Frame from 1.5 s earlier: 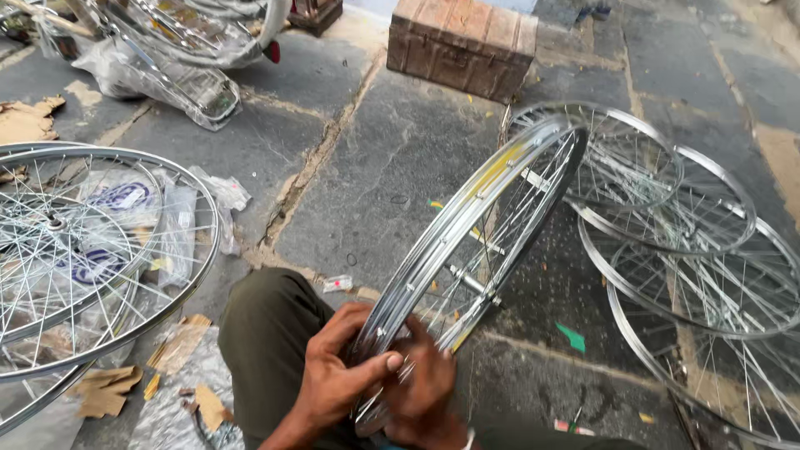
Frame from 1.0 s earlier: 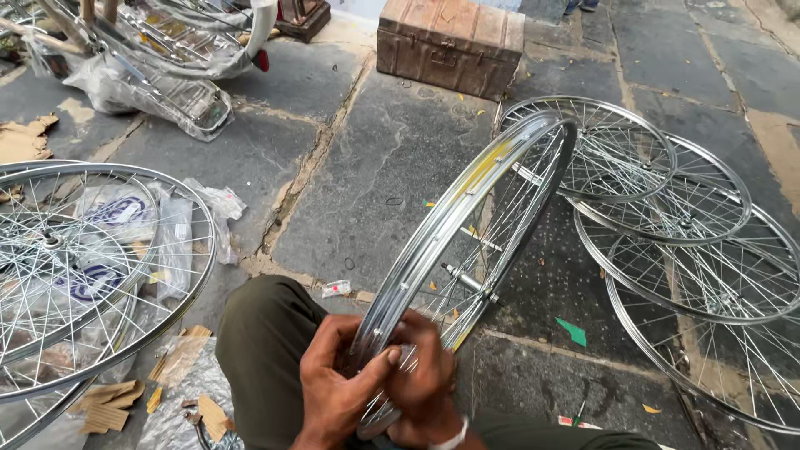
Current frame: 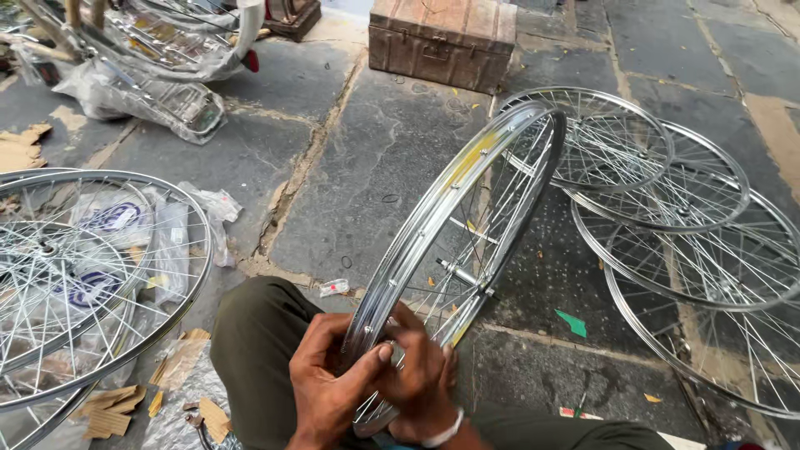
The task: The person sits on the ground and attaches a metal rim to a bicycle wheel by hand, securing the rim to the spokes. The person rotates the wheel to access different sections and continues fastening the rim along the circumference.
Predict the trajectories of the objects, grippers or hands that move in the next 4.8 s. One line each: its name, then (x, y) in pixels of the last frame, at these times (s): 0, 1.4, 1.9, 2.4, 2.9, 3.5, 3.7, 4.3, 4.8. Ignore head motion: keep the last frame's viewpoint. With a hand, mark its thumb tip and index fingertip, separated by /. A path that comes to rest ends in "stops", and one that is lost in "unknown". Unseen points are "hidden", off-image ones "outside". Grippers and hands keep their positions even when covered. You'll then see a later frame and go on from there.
left hand: (383, 343)/(368, 321) (351, 347)/(363, 341) (397, 384)/(389, 348) (384, 356)/(373, 327) (387, 365)/(375, 328) (393, 374)/(390, 346) (396, 363)/(379, 340) (396, 356)/(376, 335) (400, 364)/(384, 350)
right hand: (369, 343)/(395, 323) (382, 375)/(382, 354) (369, 380)/(403, 354) (382, 346)/(394, 341) (373, 361)/(400, 337) (392, 367)/(406, 340) (389, 347)/(404, 332) (379, 352)/(399, 335) (407, 353)/(399, 332)

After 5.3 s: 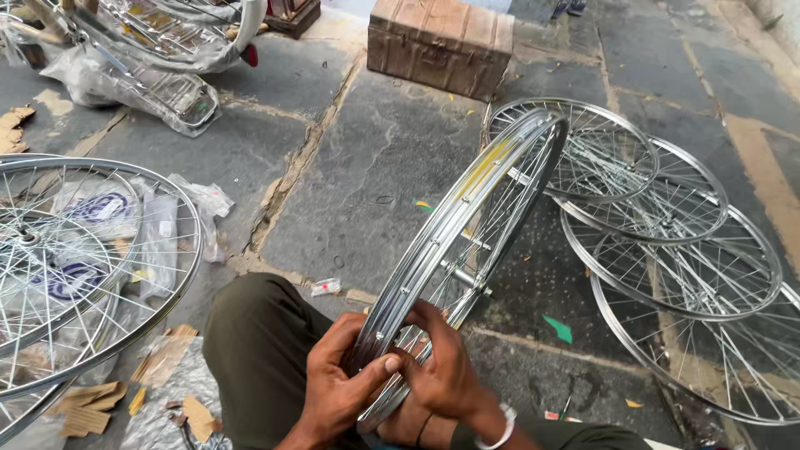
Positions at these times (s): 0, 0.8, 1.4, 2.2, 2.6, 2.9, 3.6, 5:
chrome spoked bicycle wheel with yellow mark: (459, 266) (471, 264) (468, 259) (464, 261) (466, 250) (475, 246) (475, 249) (453, 267)
small metal spoke key: hidden hidden hidden (409, 344) hidden hidden hidden (423, 312)
left hand: (395, 356)/(386, 334) (403, 353)/(386, 338) (402, 353)/(384, 337) (393, 356)/(370, 318) (407, 368)/(386, 333) (415, 365)/(387, 340) (407, 367)/(367, 327) (373, 287)/(365, 311)
right hand: (393, 355)/(406, 310) (408, 347)/(397, 318) (399, 358)/(394, 330) (385, 347)/(376, 319) (421, 360)/(397, 338) (410, 354)/(402, 331) (420, 367)/(398, 346) (418, 322)/(427, 307)

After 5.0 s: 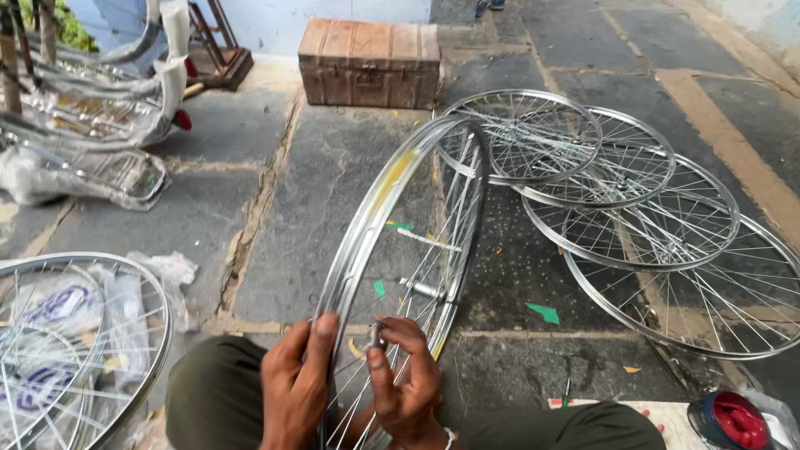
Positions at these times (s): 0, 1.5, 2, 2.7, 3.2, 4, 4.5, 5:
small metal spoke key: (376, 337) (362, 372) hidden hidden (380, 369) (372, 349) hidden hidden
left hand: (327, 323)/(326, 349) (350, 367)/(336, 340) (355, 374)/(333, 343) (358, 366)/(339, 343) (360, 377)/(351, 341) (360, 370)/(334, 331) (359, 366)/(334, 329) (364, 366)/(346, 351)
right hand: (373, 349)/(380, 332) (337, 366)/(349, 350) (345, 377)/(361, 342) (349, 362)/(367, 343) (353, 367)/(356, 337) (350, 346)/(362, 323) (354, 341)/(359, 326) (357, 354)/(347, 328)

